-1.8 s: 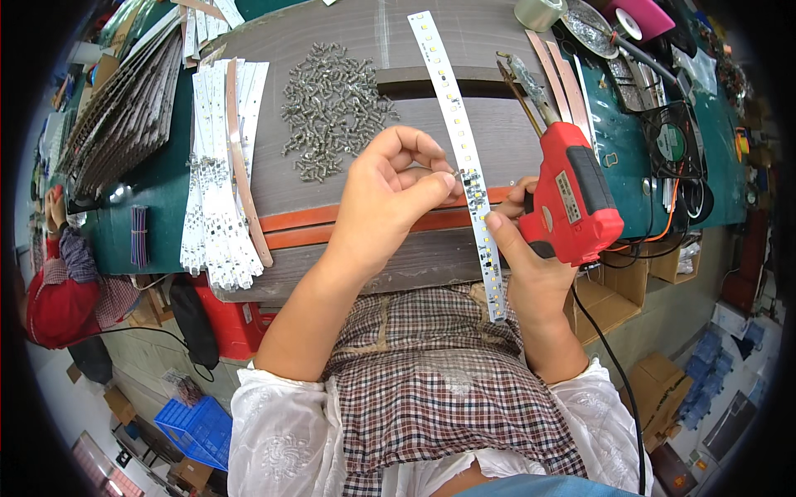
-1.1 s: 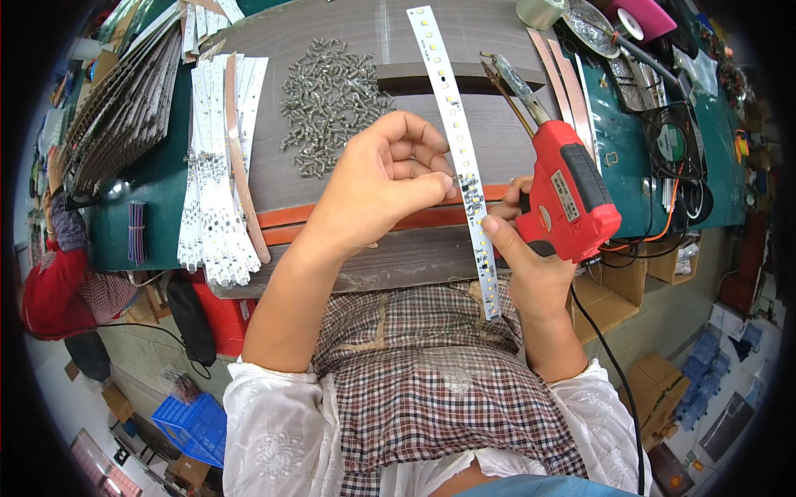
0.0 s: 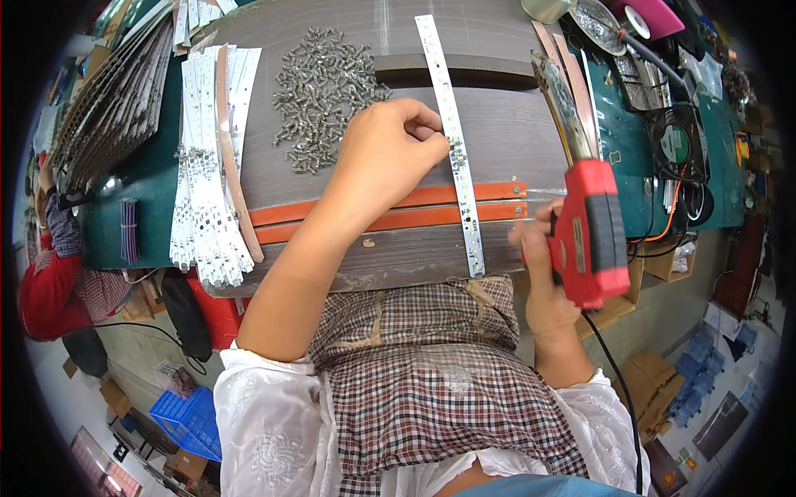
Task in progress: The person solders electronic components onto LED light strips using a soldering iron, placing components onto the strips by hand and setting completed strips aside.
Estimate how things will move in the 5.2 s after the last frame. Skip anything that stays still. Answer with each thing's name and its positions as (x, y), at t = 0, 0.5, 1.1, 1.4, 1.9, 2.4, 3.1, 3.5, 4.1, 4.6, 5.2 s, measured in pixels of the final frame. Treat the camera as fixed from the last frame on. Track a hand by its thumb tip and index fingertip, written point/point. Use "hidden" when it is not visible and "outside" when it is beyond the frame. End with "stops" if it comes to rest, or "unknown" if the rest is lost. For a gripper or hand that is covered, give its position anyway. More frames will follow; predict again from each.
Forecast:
red soldering gun: (587, 217) (550, 264) (542, 260) (590, 267) (593, 126) (668, 152) hidden (753, 228) (597, 113) (587, 239) (574, 276)
white LED strip: (454, 142) (456, 141) (456, 139) (457, 137) (459, 142) (294, 131) hidden hidden hidden hidden hidden
white LED strip: hidden hidden hidden hidden hidden (615, 124) (773, 258) (714, 160) (479, 108) (438, 209) (423, 223)
left hand: (436, 141)/(430, 131) (434, 142)/(441, 126) (434, 142)/(442, 128) (434, 142)/(443, 127) (456, 169)/(456, 117) (296, 157)/(293, 81) (320, 147)/(313, 137) (346, 151)/(340, 144) (372, 141)/(370, 140) (385, 231)/(400, 205) (390, 241)/(392, 211)
right hand: (527, 235)/(547, 211) (505, 289)/(514, 275) (500, 283)/(512, 267) (538, 276)/(547, 268) (577, 156)/(610, 132) (623, 169)/(650, 155) (757, 289)/(768, 286) (703, 220)/(730, 203) (527, 182)/(548, 123) (481, 288)/(517, 236) (451, 317)/(491, 261)

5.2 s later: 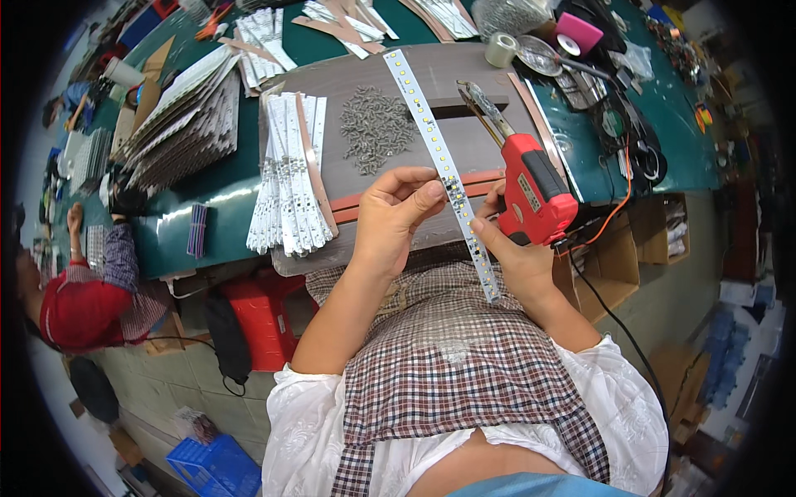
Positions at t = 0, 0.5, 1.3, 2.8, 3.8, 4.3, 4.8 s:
red soldering gun: (532, 184) (553, 189) (551, 177) (556, 213) (578, 127) (625, 128) (609, 134)
white LED strip: (449, 174) (477, 165) (462, 145) (466, 139) (462, 132) (290, 173) hidden
white LED strip: hidden hidden hidden hidden (556, 132) (585, 122) (560, 131)
small metal electronic component: (440, 183) (472, 173) hidden hidden (453, 130) hidden hidden
tan rubber band: hidden hidden hidden hidden hidden (571, 155) (555, 175)
left hand: (434, 186)/(431, 174) (466, 175)/(461, 164) (456, 140)/(449, 135) (457, 142)/(460, 134) (462, 147)/(453, 116) (285, 176)/(279, 150) (374, 173)/(368, 165)
right hand: (474, 223)/(488, 192) (496, 217)/(513, 189) (514, 198)/(525, 187) (527, 232)/(532, 222) (575, 147)/(586, 131) (582, 149)/(602, 131) (564, 164)/(586, 138)

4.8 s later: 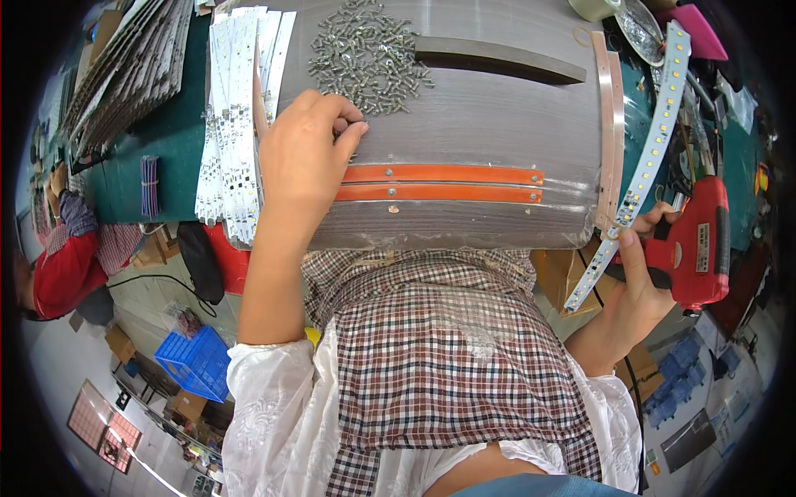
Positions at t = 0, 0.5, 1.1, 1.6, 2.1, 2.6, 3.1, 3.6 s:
red soldering gun: (698, 236) (681, 209) (684, 212) (645, 176) (635, 173) (615, 171) (610, 255) (583, 248)
white LED strip: (644, 176) (621, 144) (628, 147) (560, 143) (550, 148) (529, 133) (509, 113) (515, 117)
small metal electronic component: hidden (405, 124) (522, 152) (544, 151) (537, 154) hidden hidden hidden
tan rubber band: (606, 224) (593, 203) (605, 189) (540, 190) (529, 196) (529, 190) (529, 154) hidden
left hand: (355, 129)/(347, 117) (399, 132)/(391, 124) (515, 158)/(513, 142) (539, 161)/(529, 141) (533, 157)/(526, 143) (517, 135)/(515, 122) (495, 116)/(491, 94) (495, 117)/(502, 101)
right hand: (624, 227)/(668, 210) (610, 192)/(642, 184) (620, 189)/(636, 187) (570, 190)/(606, 164) (559, 195)/(592, 165) (543, 189)/(574, 163) (562, 254)/(576, 234) (537, 255)/(547, 247)

